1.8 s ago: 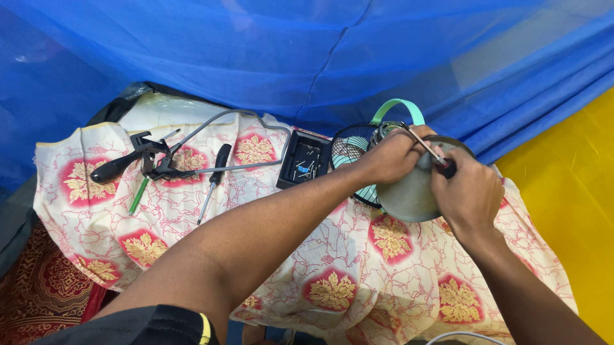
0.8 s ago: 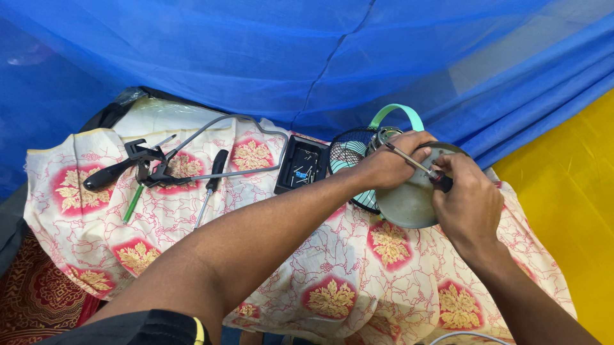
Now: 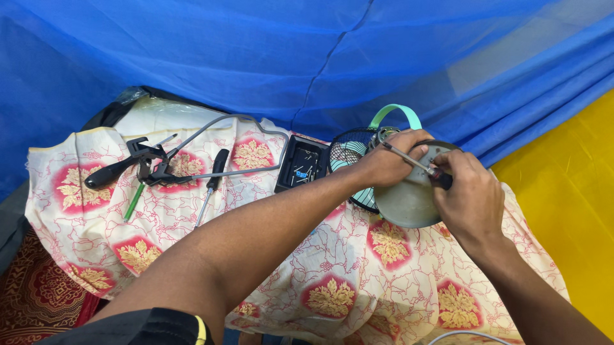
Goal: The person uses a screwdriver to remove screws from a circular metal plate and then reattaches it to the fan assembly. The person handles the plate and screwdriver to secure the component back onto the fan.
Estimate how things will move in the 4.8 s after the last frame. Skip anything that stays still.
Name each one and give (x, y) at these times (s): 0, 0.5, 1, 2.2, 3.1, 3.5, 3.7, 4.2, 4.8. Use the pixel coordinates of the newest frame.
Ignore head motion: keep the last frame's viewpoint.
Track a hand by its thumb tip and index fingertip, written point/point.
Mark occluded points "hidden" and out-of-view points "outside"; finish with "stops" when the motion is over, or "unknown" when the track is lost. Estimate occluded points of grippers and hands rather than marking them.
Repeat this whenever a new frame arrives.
red and black screwdriver: (432, 173) (425, 170) (448, 159) (476, 202) (474, 181) (478, 179) (478, 180) stops
round metal fan base plate: (417, 187) (416, 188) (417, 186) (431, 176) (424, 175) stops
right hand: (436, 176)/(438, 163) (428, 165)/(438, 168) (430, 155)/(440, 176) (468, 215)/(471, 183) (478, 186)/(484, 185) (487, 189)/(491, 178) (482, 179)/(492, 177) (497, 187)/(501, 183) (496, 180)/(505, 174)

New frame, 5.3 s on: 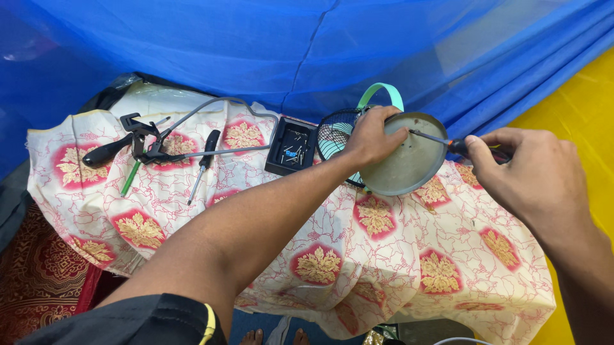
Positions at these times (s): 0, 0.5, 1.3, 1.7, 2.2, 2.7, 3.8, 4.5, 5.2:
red and black screwdriver: (458, 147) (462, 143) (459, 145) (457, 149) (455, 152) (454, 169) (459, 170) (455, 171) (469, 172)
right hand: (473, 151)/(477, 147) (486, 133)/(494, 139) (464, 157)/(475, 139) (456, 164)/(478, 152) (441, 161)/(468, 150) (460, 152)/(445, 176) (462, 164)/(452, 158) (456, 172)/(452, 162) (475, 155)/(465, 167)

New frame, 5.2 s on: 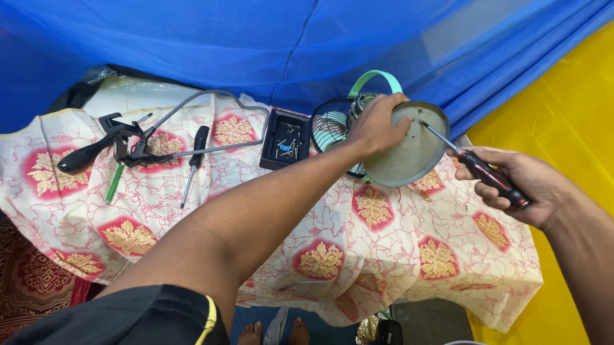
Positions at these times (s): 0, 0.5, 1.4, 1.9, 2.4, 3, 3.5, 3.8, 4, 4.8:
red and black screwdriver: (474, 164) (455, 200) (425, 208) (433, 207) (431, 210) stops
round metal fan base plate: (408, 145) (443, 177) stops
left hand: (409, 120)/(406, 105) (382, 120)/(378, 123) (393, 152)/(391, 151) (378, 163)/(373, 164) (376, 163)/(373, 163) (376, 158)/(370, 162) (379, 158)/(375, 162) (380, 158)/(376, 163) (380, 160)/(375, 166) (384, 164)/(379, 167)
right hand: (478, 146)/(467, 158) (445, 203)/(451, 195) (423, 200)/(432, 186) (424, 212)/(430, 188) (423, 213)/(431, 192) (427, 214)/(434, 198) (430, 213)/(442, 193) (430, 213)/(443, 190) (430, 214)/(442, 191) (429, 219)/(441, 194)

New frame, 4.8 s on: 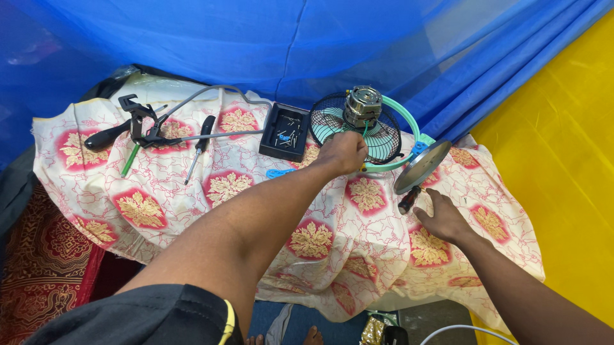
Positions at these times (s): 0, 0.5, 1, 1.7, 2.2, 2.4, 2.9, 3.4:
left hand: (365, 151)/(362, 154) (364, 151)/(361, 155) (371, 148)/(374, 143) (379, 148)/(382, 149) (386, 140)/(386, 141) (388, 140)/(390, 141) (394, 149)/(397, 149) (394, 152)/(397, 152)
right hand: (416, 211)/(430, 189) (416, 213)/(430, 189) (431, 175)/(426, 186) (420, 187)/(414, 194) (419, 182)/(416, 190) (425, 183)/(422, 191) (428, 192)/(425, 200) (427, 194)/(424, 200)

